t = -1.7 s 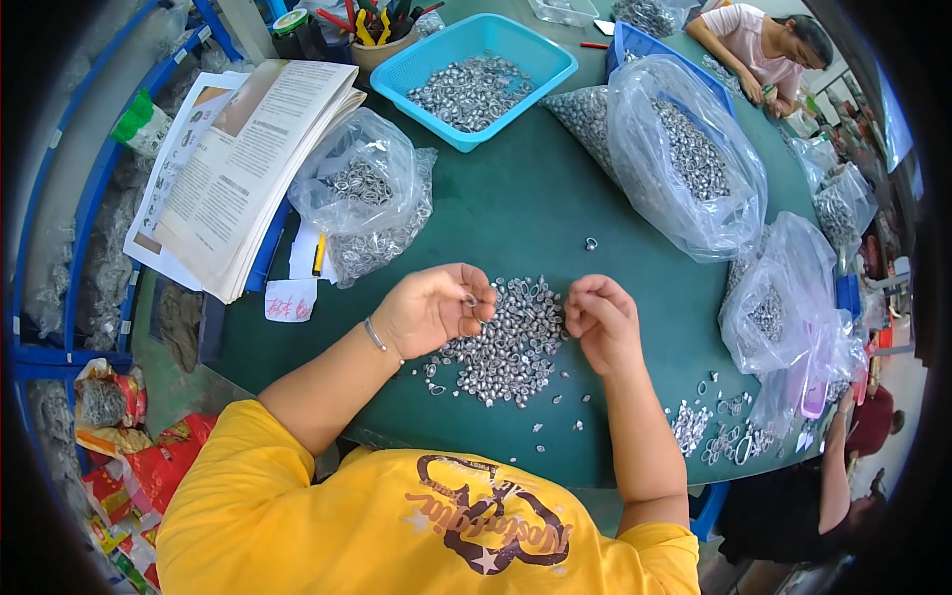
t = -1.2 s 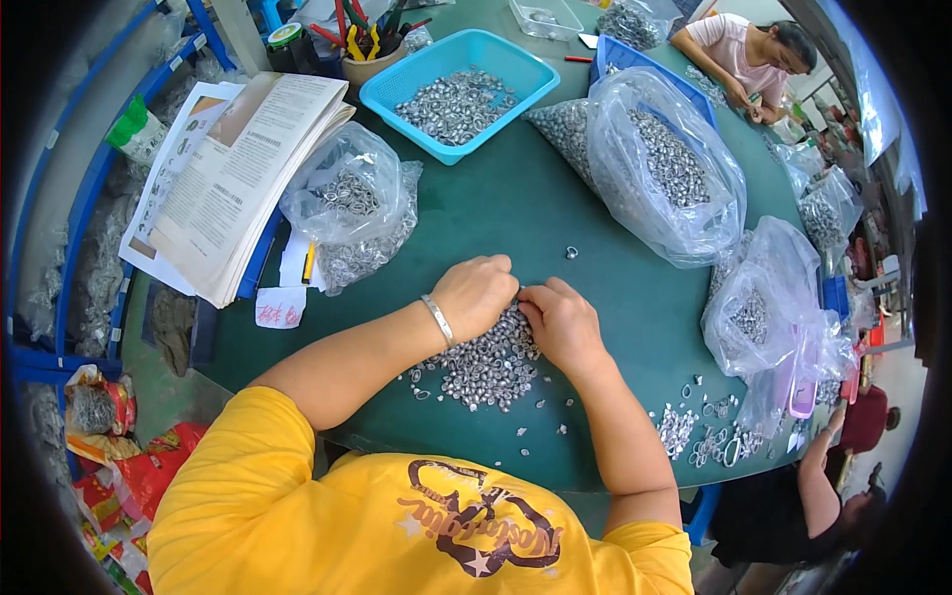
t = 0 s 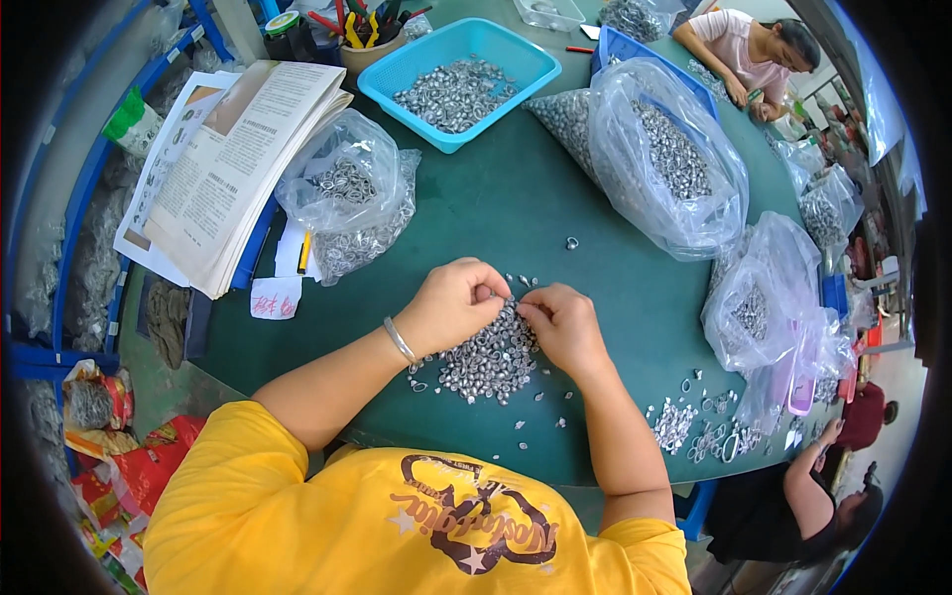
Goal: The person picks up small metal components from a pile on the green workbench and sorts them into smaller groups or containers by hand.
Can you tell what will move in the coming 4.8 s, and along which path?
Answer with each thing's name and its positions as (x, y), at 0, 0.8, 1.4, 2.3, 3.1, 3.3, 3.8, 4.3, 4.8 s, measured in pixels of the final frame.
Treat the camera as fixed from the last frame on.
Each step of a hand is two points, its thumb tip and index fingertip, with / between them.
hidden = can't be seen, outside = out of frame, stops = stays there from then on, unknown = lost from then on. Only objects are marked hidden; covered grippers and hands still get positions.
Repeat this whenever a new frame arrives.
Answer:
small silver metal piece: (513, 300) (495, 315) hidden hidden hidden hidden hidden hidden hidden
bunch of small silver rings: hidden hidden hidden (441, 331) (439, 353) (438, 359) (437, 375) (317, 151) hidden
left hand: (497, 302)/(501, 296) (488, 312)/(496, 309) (437, 324)/(437, 318) (434, 328)/(444, 322) (416, 390)/(418, 383) (418, 390)/(418, 383) (435, 336)/(458, 344) (329, 139)/(337, 132) (485, 322)/(491, 307)
right hand: (527, 303)/(532, 300) (580, 304)/(576, 298) (512, 341)/(510, 334) (502, 336)/(502, 330) (499, 370)/(500, 359) (510, 368)/(511, 362) (453, 369)/(443, 359) (499, 345)/(496, 337) (514, 343)/(504, 343)

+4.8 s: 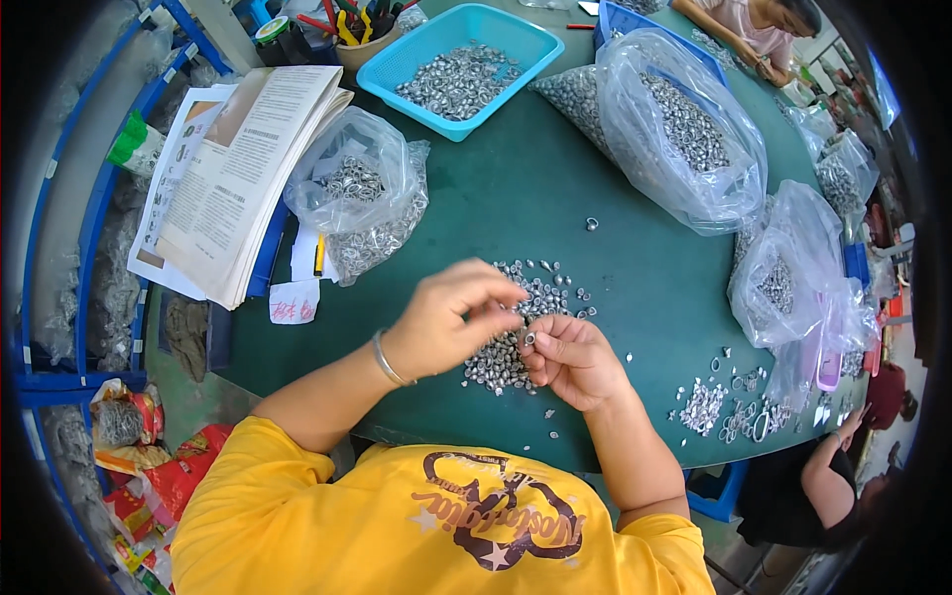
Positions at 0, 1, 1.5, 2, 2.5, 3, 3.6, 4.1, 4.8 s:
left hand: (508, 311)/(513, 295) (451, 270)/(453, 263) (438, 299)/(446, 288) (448, 114)/(450, 95) (396, 197)/(396, 195) (485, 353)/(489, 342) (472, 333)/(483, 324) (490, 347)/(498, 338) (509, 356)/(517, 339)
right hand: (540, 330)/(530, 331) (518, 389)/(499, 373) (485, 370)/(471, 354) (504, 336)/(505, 330) (523, 326)/(519, 316) (517, 360)/(512, 349) (506, 364)/(504, 353) (543, 340)/(543, 328) (541, 343)/(547, 338)

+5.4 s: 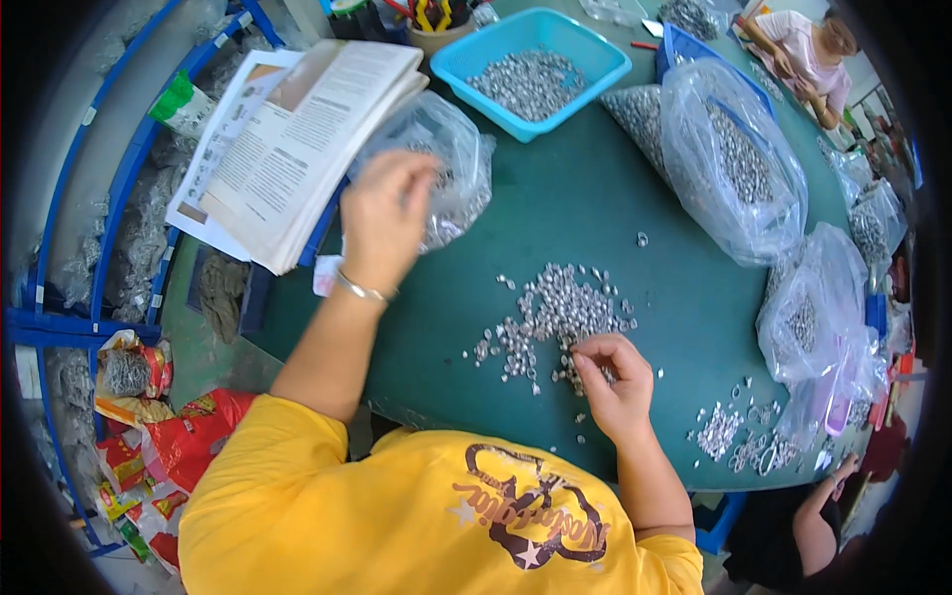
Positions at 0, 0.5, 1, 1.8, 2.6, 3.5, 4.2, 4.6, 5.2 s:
small silver metal piece: hidden (530, 363) (550, 377) hidden hidden hidden hidden hidden hidden
left hand: (425, 179)/(426, 164) (515, 370)/(522, 358) (540, 382)/(544, 362) (560, 134)/(562, 118) (514, 390)/(527, 354) (540, 389)/(549, 372) (535, 386)/(547, 373) (575, 407)/(595, 395) (567, 375)/(590, 323)
right hand: (582, 358)/(583, 352) (544, 377)/(547, 367) (558, 379)/(571, 373) (614, 374)/(622, 367) (590, 423)/(597, 414) (649, 372)/(653, 368) (703, 415)/(705, 409) (622, 394)/(631, 388) (562, 385)/(606, 332)

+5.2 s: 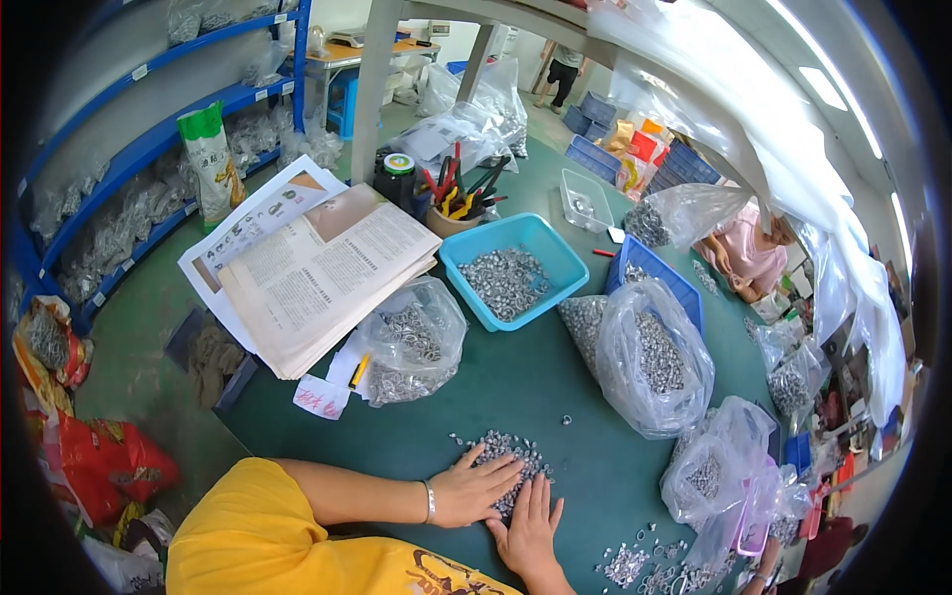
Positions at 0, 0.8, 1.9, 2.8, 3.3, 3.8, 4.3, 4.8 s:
small silver metal cap: hidden hidden (560, 489) (586, 469) (588, 472) (582, 461) (547, 509) (506, 555)
left hand: (494, 514)/(518, 476) (474, 495)/(483, 459) (464, 476)/(473, 458) outside outside outside (515, 504)/(530, 524) (517, 540)/(521, 556)
right hand: (487, 522)/(530, 485) (564, 491)/(564, 482) (564, 492)/(559, 486) (594, 472)/(589, 461) (596, 472)/(593, 461) (585, 462)/(585, 456) (547, 507)/(541, 507) (549, 469)/(550, 466)

